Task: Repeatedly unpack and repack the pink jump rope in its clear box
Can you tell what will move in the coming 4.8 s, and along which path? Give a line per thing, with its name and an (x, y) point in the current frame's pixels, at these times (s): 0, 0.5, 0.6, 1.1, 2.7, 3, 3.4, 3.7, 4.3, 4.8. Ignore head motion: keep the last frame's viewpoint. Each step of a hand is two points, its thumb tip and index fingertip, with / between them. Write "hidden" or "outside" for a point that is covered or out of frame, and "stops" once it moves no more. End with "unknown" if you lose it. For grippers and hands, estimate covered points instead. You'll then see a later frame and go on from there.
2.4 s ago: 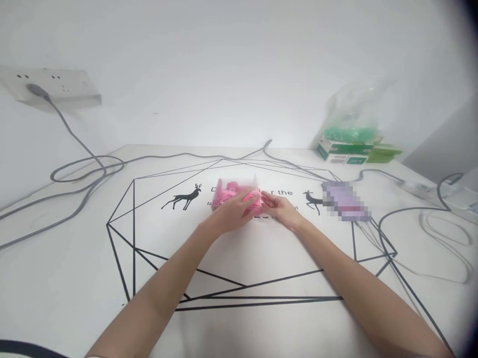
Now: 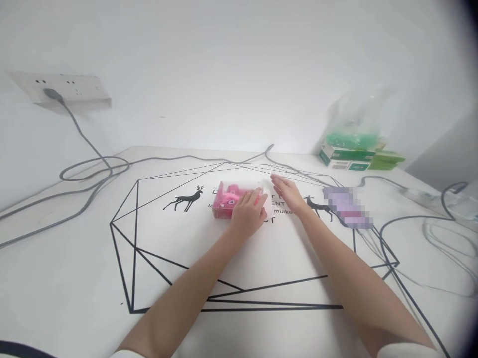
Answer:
left hand: (260, 207)/(268, 197) (260, 207)/(266, 193) (260, 207)/(266, 193) (260, 208)/(267, 190) (259, 208)/(269, 207) (259, 209)/(266, 209) (260, 206)/(265, 196) (259, 206)/(265, 195) (258, 207)/(264, 185) (259, 205)/(268, 196)
right hand: (274, 181)/(270, 175) (267, 199)/(268, 175) (269, 200)/(268, 175) (273, 187)/(270, 176) (273, 194)/(270, 175) unknown

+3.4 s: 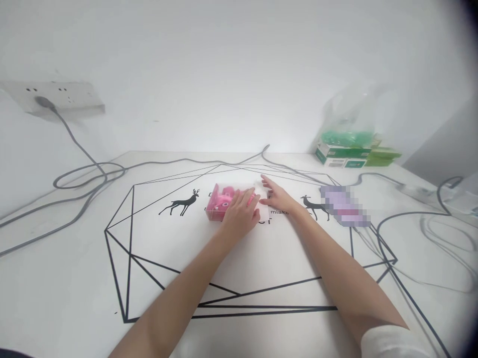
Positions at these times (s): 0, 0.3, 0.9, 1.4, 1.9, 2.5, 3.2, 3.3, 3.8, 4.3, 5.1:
left hand: (255, 208)/(260, 197) (254, 208)/(260, 196) (254, 208)/(258, 186) (255, 207)/(263, 197) (258, 211)/(263, 208) (260, 213)/(258, 215) (248, 213)/(254, 203) (237, 211)/(243, 199) (227, 213)/(227, 197) (234, 215)/(231, 202) (228, 198)/(230, 195)
right hand: (262, 202)/(262, 175) (263, 201)/(260, 177) (260, 199)/(253, 186) (267, 189)/(261, 179) unknown

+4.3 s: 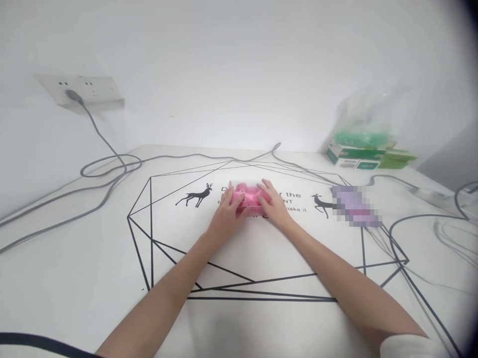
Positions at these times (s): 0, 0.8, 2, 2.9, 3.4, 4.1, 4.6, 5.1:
clear plastic box with pink end: (249, 199) (250, 201) (258, 204) stops
pink jump rope: (249, 198) (251, 200) (258, 202) stops
left hand: (248, 209)/(246, 196) (242, 192)/(244, 190) (257, 222)/(251, 202) (231, 208)/(231, 199) (233, 211)/(233, 204) (234, 211)/(234, 204) (241, 202)/(242, 193) (263, 222)/(257, 210)
right hand: (258, 195)/(255, 185) (264, 194)/(257, 188) (270, 219)/(266, 206) (287, 211)/(284, 203) (285, 213)/(284, 204) (286, 214)/(284, 205) (289, 204)/(286, 195) (276, 212)/(271, 204)

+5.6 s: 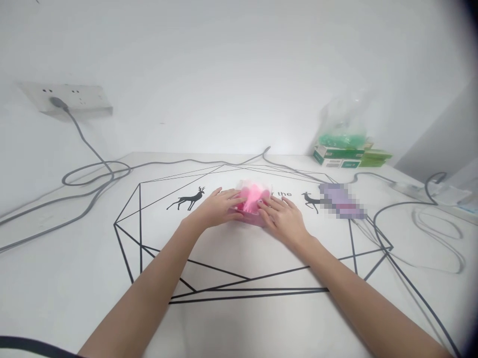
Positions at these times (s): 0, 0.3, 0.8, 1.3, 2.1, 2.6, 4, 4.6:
left hand: (246, 213)/(247, 205) (266, 213)/(258, 200) (265, 213)/(261, 203) (245, 217)/(244, 216) (243, 209)/(247, 196) (244, 212)/(245, 194) (264, 201)/(264, 192) (265, 209)/(265, 201)
right hand: (263, 209)/(259, 203) (265, 192)/(260, 185) (264, 195)/(259, 189) (266, 196)/(260, 191) (268, 198)/(261, 194) (269, 198)/(262, 193) (270, 189)/(263, 184) (275, 203)/(265, 193)

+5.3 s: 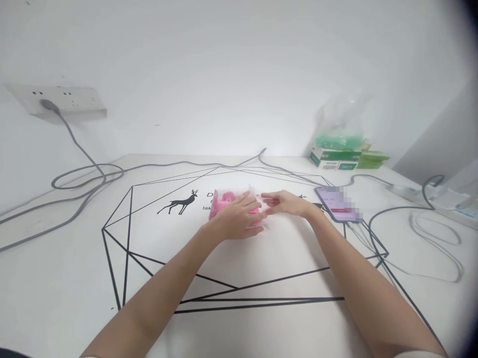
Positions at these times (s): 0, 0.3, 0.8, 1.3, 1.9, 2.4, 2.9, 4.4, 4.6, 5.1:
left hand: (263, 227)/(263, 219) (263, 230)/(260, 225) (262, 229)/(261, 224) (261, 229)/(262, 223) (260, 229)/(261, 222) (260, 230)/(262, 222) (260, 229)/(263, 222) (259, 230)/(264, 222) (264, 230)/(262, 226) (267, 236)/(265, 238)
right hand: (265, 215)/(258, 195) (265, 209)/(259, 190) (259, 206)/(252, 191) (259, 207)/(251, 192) (265, 202)/(255, 200) (263, 214)/(252, 206) unknown

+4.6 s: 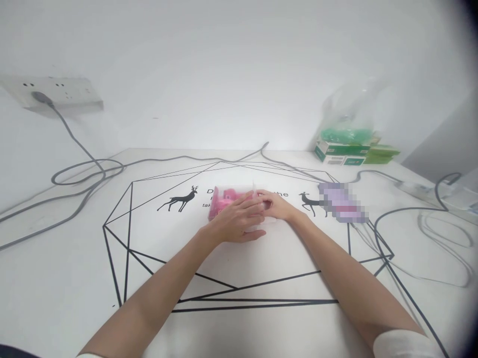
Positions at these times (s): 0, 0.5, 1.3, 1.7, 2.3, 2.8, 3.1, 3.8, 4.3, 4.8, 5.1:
pink jump rope: (238, 203) (240, 206) (238, 204) (239, 202) (240, 202) (242, 202) (242, 202) (245, 202) (251, 203) (254, 204) (258, 204)
left hand: (264, 230)/(262, 225) (267, 236)/(265, 238) (286, 246)/(275, 225) (282, 248)/(274, 227) stops
right hand: (255, 214)/(249, 205) (256, 214)/(247, 197) (253, 216)/(244, 195) (252, 213)/(246, 195) (250, 212)/(243, 196) (255, 212)/(246, 198) (254, 215)/(245, 198) (260, 212)/(250, 200) (260, 215)/(253, 199) (262, 213)/(257, 206) (265, 213)/(261, 203)

